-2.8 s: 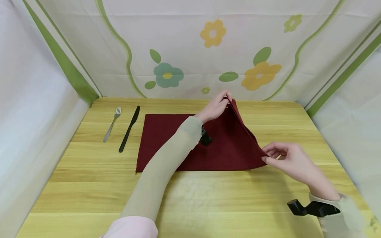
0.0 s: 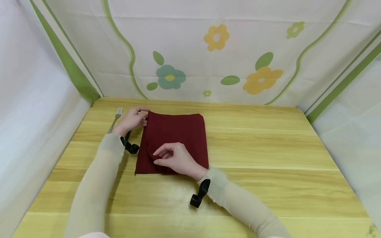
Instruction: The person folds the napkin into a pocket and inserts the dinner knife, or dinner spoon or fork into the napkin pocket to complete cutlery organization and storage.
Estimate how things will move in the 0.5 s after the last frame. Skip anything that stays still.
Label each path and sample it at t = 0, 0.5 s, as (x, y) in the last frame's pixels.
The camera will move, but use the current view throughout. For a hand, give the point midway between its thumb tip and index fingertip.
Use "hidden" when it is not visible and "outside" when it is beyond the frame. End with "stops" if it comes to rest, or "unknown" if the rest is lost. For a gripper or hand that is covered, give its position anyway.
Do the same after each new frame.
left hand: (147, 110) (150, 121)

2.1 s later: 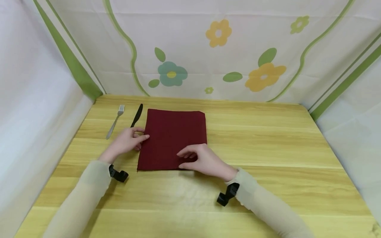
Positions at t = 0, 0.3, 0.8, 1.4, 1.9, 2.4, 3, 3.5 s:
dark red cloth napkin: (174, 139) (174, 140) (175, 139) (190, 147) (201, 146) stops
left hand: (145, 134) (144, 145) (144, 149) (159, 158) (172, 157) (170, 113) (177, 116) (177, 116)
right hand: (178, 163) (195, 161) (205, 165) (223, 178) (235, 179) (238, 121) (224, 119) (224, 121)

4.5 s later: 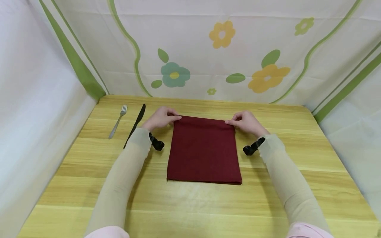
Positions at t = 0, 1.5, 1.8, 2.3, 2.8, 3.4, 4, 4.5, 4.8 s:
dark red cloth napkin: (204, 149) (206, 144) (206, 144) (206, 144) (206, 141) (210, 136) stops
left hand: (180, 118) (177, 116) (178, 117) (178, 116) (178, 110) (172, 125) (172, 141) (177, 154) (177, 158)
right hand: (229, 124) (238, 136) (242, 148) (243, 167) (245, 163) (253, 138) (246, 121) (239, 111) (235, 108)

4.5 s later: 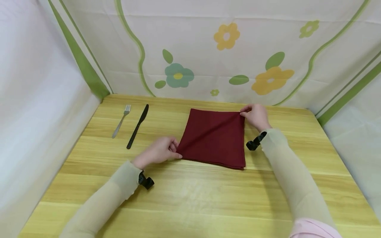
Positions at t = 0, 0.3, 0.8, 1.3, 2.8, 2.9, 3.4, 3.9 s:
left hand: (179, 154) (180, 158) (179, 153) (184, 151) (205, 155) (212, 156) (238, 166) (239, 163)
right hand: (242, 113) (238, 109) (238, 108) (235, 132) (250, 163) (251, 164) (246, 167) (243, 162)

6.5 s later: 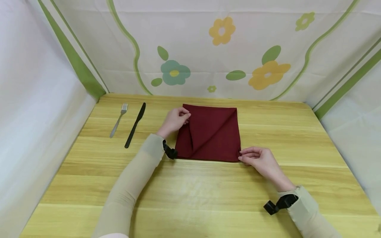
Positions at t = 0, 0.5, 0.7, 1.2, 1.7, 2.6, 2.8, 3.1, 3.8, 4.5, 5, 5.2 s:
left hand: (190, 114) (187, 106) (188, 104) (185, 103) (184, 106) (173, 119) (173, 129) (173, 141) (175, 155) (173, 158) (172, 164) (172, 165)

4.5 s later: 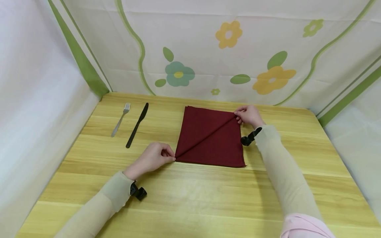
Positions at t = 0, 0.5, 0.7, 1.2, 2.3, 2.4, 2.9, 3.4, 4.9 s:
left hand: (174, 160) (173, 166) (173, 167) (172, 167) (182, 109) (183, 109) (186, 111) (188, 110) (185, 111)
right hand: (236, 113) (235, 114) (235, 113) (237, 112) (192, 143) (187, 148) (173, 161) (175, 165) (174, 165)

